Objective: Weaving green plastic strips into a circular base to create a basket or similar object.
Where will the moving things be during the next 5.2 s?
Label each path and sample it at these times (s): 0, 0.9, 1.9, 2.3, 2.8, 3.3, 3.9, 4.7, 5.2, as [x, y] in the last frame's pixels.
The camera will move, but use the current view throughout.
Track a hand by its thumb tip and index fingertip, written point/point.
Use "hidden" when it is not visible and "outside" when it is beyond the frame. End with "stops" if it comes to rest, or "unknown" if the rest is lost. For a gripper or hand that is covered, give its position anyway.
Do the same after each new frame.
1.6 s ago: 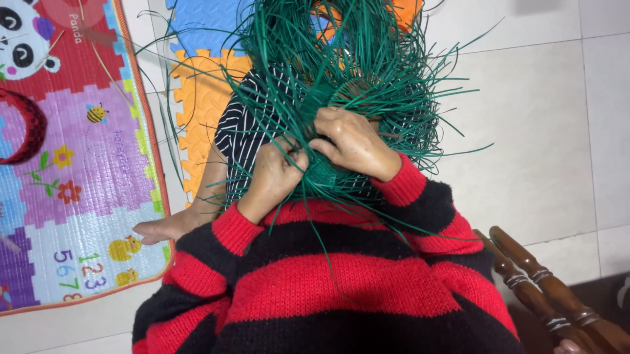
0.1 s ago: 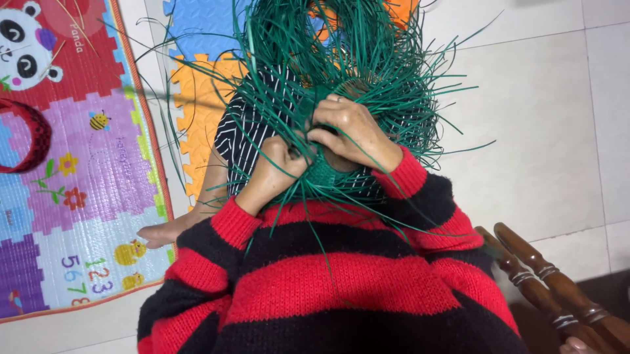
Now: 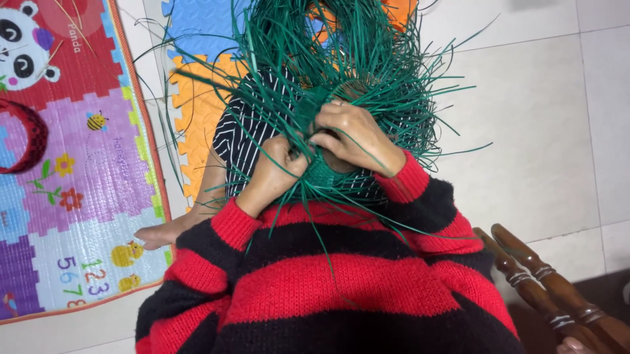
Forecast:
left hand: [308, 152]/[302, 158] [314, 149]/[303, 155] [308, 136]/[304, 142] [308, 139]/[305, 145] [309, 128]/[306, 133] [319, 128]/[316, 133] [282, 107]/[282, 114] [295, 143]/[288, 164] [318, 134]/[313, 139]
right hand: [311, 140]/[320, 136] [317, 145]/[321, 144] [310, 126]/[317, 124] [316, 130]/[320, 125] [317, 131]/[322, 133] [282, 195]/[304, 148] [363, 209]/[369, 207] [437, 155]/[454, 144] [331, 128]/[337, 132]

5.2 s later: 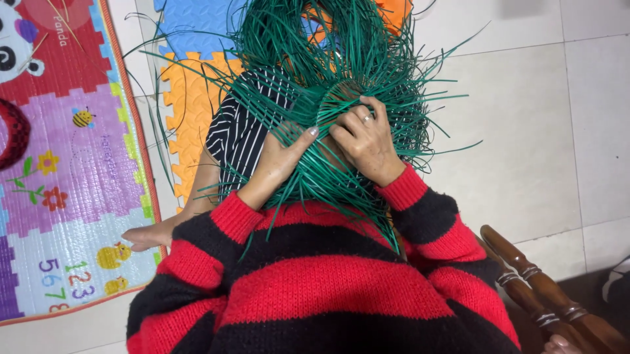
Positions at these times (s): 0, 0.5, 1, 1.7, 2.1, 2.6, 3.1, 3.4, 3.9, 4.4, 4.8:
left hand: [314, 134]/[309, 139] [316, 143]/[310, 141] [310, 141]/[308, 143] [313, 142]/[309, 138] [312, 142]/[311, 140] [309, 141]/[308, 142] [312, 138]/[305, 136] [310, 145]/[305, 136] [290, 157]/[292, 156] stops
right hand: [329, 127]/[334, 131] [303, 112]/[312, 118] unknown

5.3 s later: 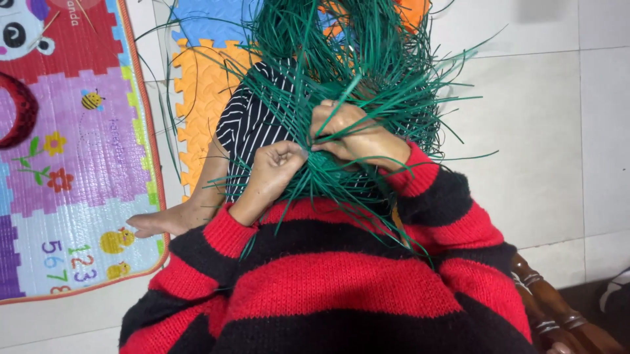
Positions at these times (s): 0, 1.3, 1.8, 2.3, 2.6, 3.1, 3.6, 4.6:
right hand: [313, 145]/[320, 139] [312, 151]/[317, 149] [308, 144]/[314, 131] [316, 154]/[320, 154] [303, 139]/[313, 134] [315, 149]/[320, 143] [304, 131]/[312, 128] [309, 123]/[317, 122]

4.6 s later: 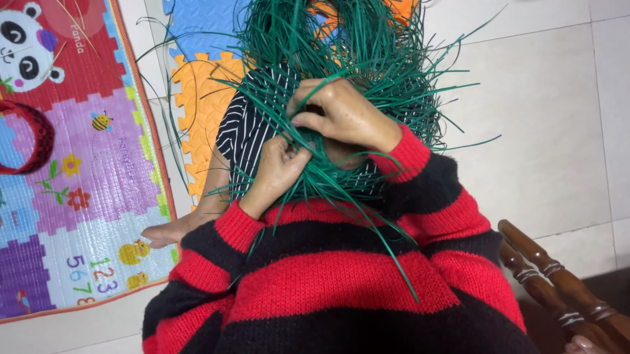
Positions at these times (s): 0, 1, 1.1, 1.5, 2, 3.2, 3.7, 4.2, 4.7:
left hand: [307, 152]/[302, 159] [312, 148]/[309, 156] [309, 145]/[306, 155] [307, 148]/[310, 153] [309, 143]/[303, 152] [311, 135]/[308, 133] [303, 130]/[302, 127] [306, 125]/[301, 126] [308, 125]/[301, 127]
right hand: [297, 126]/[305, 124] [300, 127]/[313, 123] [311, 136]/[317, 128] [326, 144]/[328, 143] [319, 130]/[323, 130] [311, 111]/[315, 112] [310, 127]/[315, 122] [324, 160]/[320, 156] [319, 166]/[310, 159]

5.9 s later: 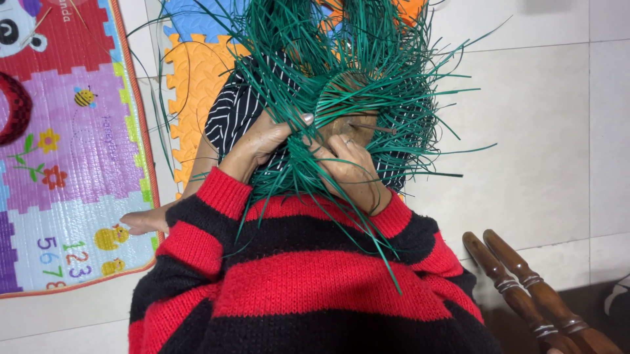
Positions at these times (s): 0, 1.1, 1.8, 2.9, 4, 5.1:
right hand: [317, 157]/[306, 145] [319, 165]/[320, 163] [320, 163]/[315, 153] [313, 177]/[307, 153] [314, 168]/[306, 147] [307, 176]/[316, 145]

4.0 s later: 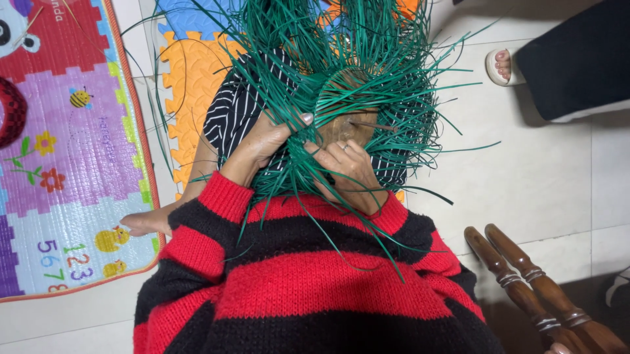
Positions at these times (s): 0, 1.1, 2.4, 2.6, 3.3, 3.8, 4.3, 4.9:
left hand: [307, 118]/[303, 117] [307, 119]/[306, 118] [312, 124]/[311, 127] [307, 129]/[302, 132] [308, 124]/[303, 129] [310, 125]/[303, 130] [310, 134]/[306, 127] [262, 70]/[267, 68]
right hand: [312, 166]/[304, 145] [306, 174]/[314, 143] [301, 191]/[314, 120] [299, 146]/[312, 139] [379, 227]/[376, 226] [427, 218]/[430, 205] [340, 161]/[335, 148] [318, 175]/[336, 174]

